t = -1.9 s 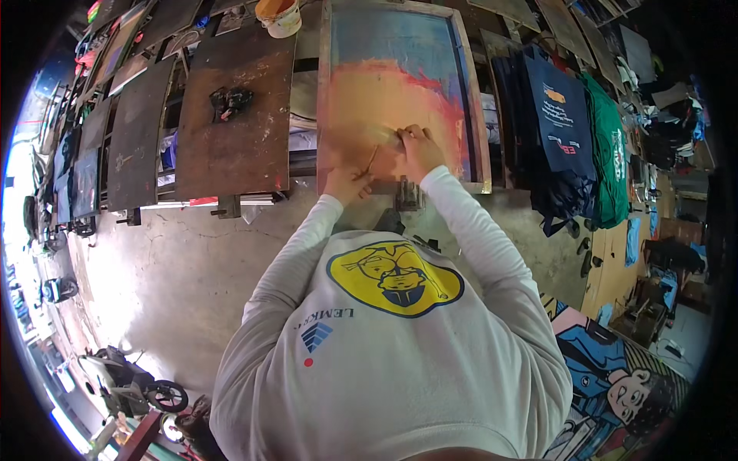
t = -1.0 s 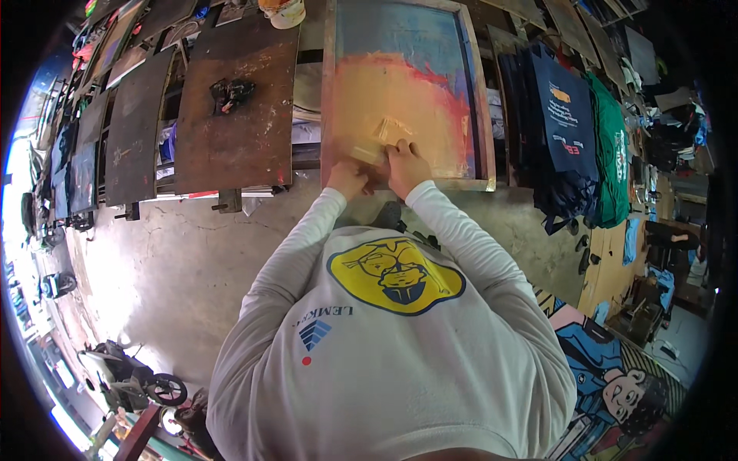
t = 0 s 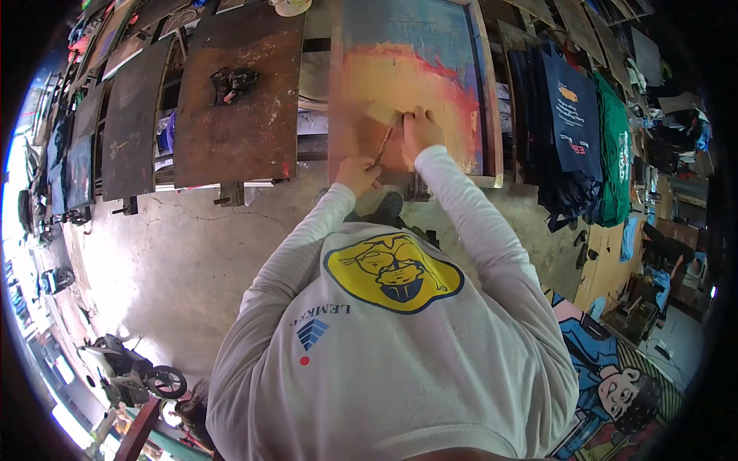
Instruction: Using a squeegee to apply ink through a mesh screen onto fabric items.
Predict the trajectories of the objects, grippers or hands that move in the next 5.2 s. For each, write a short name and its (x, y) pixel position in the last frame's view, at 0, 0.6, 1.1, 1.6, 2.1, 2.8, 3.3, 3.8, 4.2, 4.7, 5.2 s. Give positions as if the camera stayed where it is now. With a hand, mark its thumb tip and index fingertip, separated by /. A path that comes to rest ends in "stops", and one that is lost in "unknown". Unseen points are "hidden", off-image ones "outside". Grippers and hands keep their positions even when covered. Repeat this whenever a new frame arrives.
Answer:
wooden squeegee: (390, 119) (386, 144) (387, 127) (432, 117) (392, 103) (389, 115) (387, 118) (389, 105) (391, 123) (395, 99) (382, 127)
thin ink stirring stick: (384, 143) (375, 157) (378, 147) (384, 136) (383, 137) (384, 137) (380, 143) (387, 133) (380, 146) (378, 137) (377, 139)
right hand: (408, 134)/(408, 123) (407, 160)/(402, 140) (407, 142)/(404, 125) (432, 138)/(433, 118) (406, 125)/(410, 112) (403, 126)/(402, 112) (413, 134)/(408, 119) (406, 123)/(407, 109) (415, 140)/(411, 127) (417, 117)/(416, 105) (393, 136)/(394, 124)

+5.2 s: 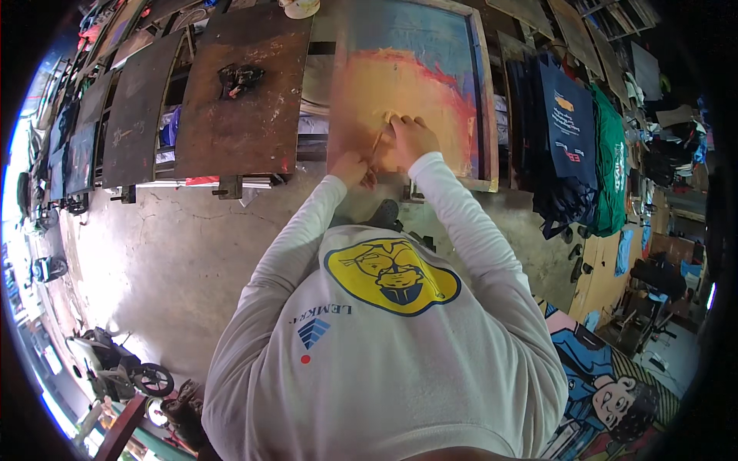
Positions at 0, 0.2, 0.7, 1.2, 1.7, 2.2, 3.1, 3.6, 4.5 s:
wooden squeegee: (383, 128) (384, 108) (379, 149) (394, 104) (382, 141) (378, 163) (438, 110) (388, 114) (406, 107)
thin ink stirring stick: (377, 141) (380, 135) (377, 136) (382, 137) (377, 139) (377, 136) (383, 139) (379, 137) (355, 142)
left hand: (368, 163)/(372, 171) (371, 162)/(374, 171) (377, 158)/(375, 174) (375, 160)/(376, 173) (379, 162)/(376, 173) (373, 163)/(375, 158) (372, 157)/(376, 170) (366, 155)/(371, 171) (347, 158)/(344, 159)
right hand: (393, 137)/(394, 125) (404, 117)/(402, 108) (400, 159)/(394, 145) (414, 123)/(413, 110) (409, 159)/(400, 141) (402, 173)/(393, 154) (436, 129)/(442, 111) (408, 127)/(404, 113) (405, 120)/(416, 106)

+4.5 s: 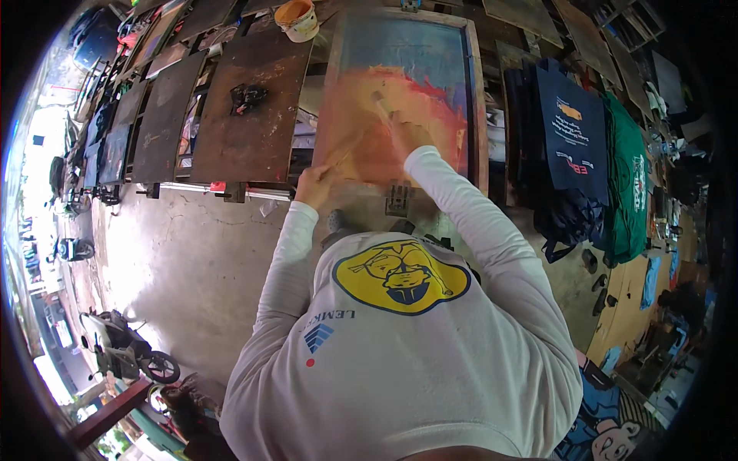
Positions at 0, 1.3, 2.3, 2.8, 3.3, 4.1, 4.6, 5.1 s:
wooden squeegee: (389, 121) (430, 133) (393, 123) (434, 117) (440, 130) (442, 144) stops
thin ink stirring stick: (343, 156) (364, 160) (364, 168) (373, 158) (372, 162) (358, 161) (359, 166) (353, 166)
left hand: (333, 170)/(334, 172) (348, 169)/(345, 164) (356, 177)/(350, 173) (347, 170)/(343, 174) (345, 175)/(341, 171) (340, 172)/(341, 181) (339, 183)/(336, 176) (340, 183)/(333, 180)
right hand: (388, 134)/(399, 120) (431, 135)/(447, 127) (398, 130)/(412, 114) (432, 119)/(451, 113) (441, 132)/(457, 122) (448, 147)/(462, 140) (450, 153)/(466, 143) (455, 152)/(468, 140)

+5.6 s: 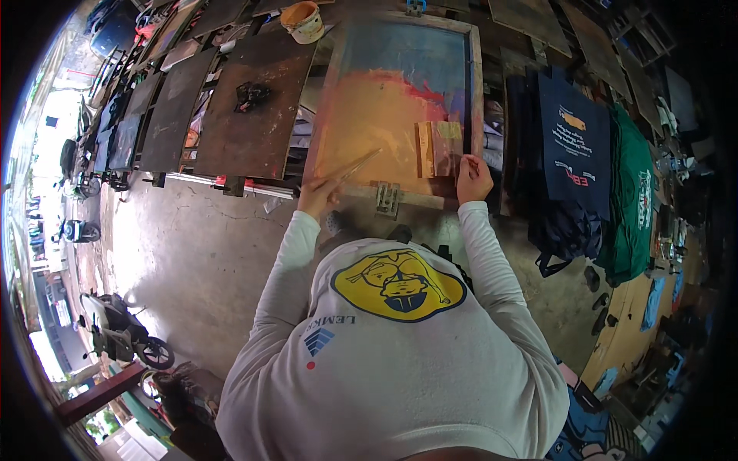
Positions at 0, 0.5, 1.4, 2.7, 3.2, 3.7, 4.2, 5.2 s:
thin ink stirring stick: (352, 167) (357, 135) (338, 97) (297, 10) stops
left hand: (336, 181)/(340, 184) (344, 172)/(350, 166) (298, 129)/(300, 115) (282, 94)/(312, 104) (364, 142)/(386, 156) (363, 163)/(380, 167) (339, 141)/(354, 145) (377, 100)/(394, 103)
right hand: (465, 158)/(468, 155) (372, 173)/(369, 170) (313, 122)/(314, 124) (355, 136)/(353, 134) (439, 183)/(438, 177) (459, 188)/(468, 172) (451, 174)/(466, 164) (433, 179)/(444, 169)

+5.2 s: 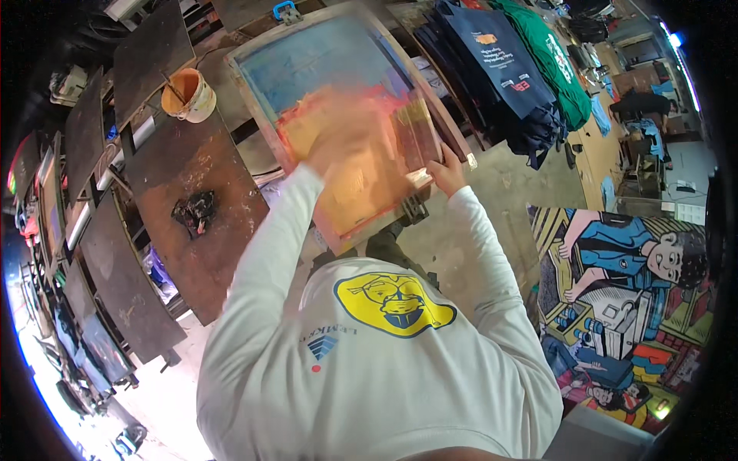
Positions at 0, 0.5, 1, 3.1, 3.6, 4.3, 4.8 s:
wooden squeegee: (415, 136) (415, 137) (364, 165) (365, 201) (338, 154) (348, 167) (360, 192)
left hand: (355, 131)/(364, 124) (426, 101)/(425, 99) (369, 114)/(374, 112) (355, 216)/(339, 203) (321, 171)/(308, 157) (336, 185)/(327, 171) (343, 203)/(340, 192)
right hand: (429, 164)/(429, 150) (417, 165)/(426, 157) (375, 190)/(385, 184) (389, 192)/(374, 180) (364, 148)/(351, 142) (375, 164)/(369, 155) (383, 185)/(376, 176)

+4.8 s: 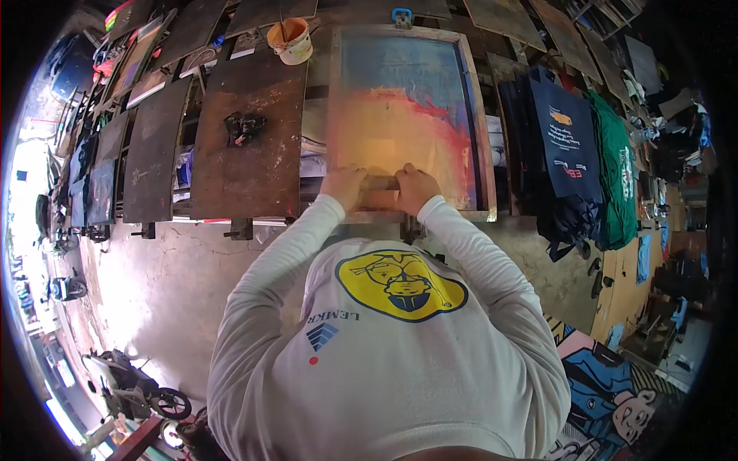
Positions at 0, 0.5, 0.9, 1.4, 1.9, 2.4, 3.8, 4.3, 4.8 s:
wooden squeegee: (381, 184) (376, 146) (381, 178) (380, 180) (382, 201) (387, 197) (380, 163) (380, 172) (378, 140)
left hand: (361, 185)/(364, 175) (361, 150)/(357, 136) (362, 185)/(360, 172) (361, 187)/(362, 171) (364, 210)/(366, 195) (368, 206)/(372, 187) (361, 171)/(360, 157) (360, 182)/(362, 164) (367, 147)/(363, 133)
right hand: (403, 190)/(402, 180) (399, 151)/(398, 147) (401, 183)/(402, 178) (398, 187)/(400, 179) (401, 211)/(400, 198) (410, 205)/(405, 187) (401, 169)/(401, 162) (400, 178)/(401, 171) (401, 147)/(400, 142)

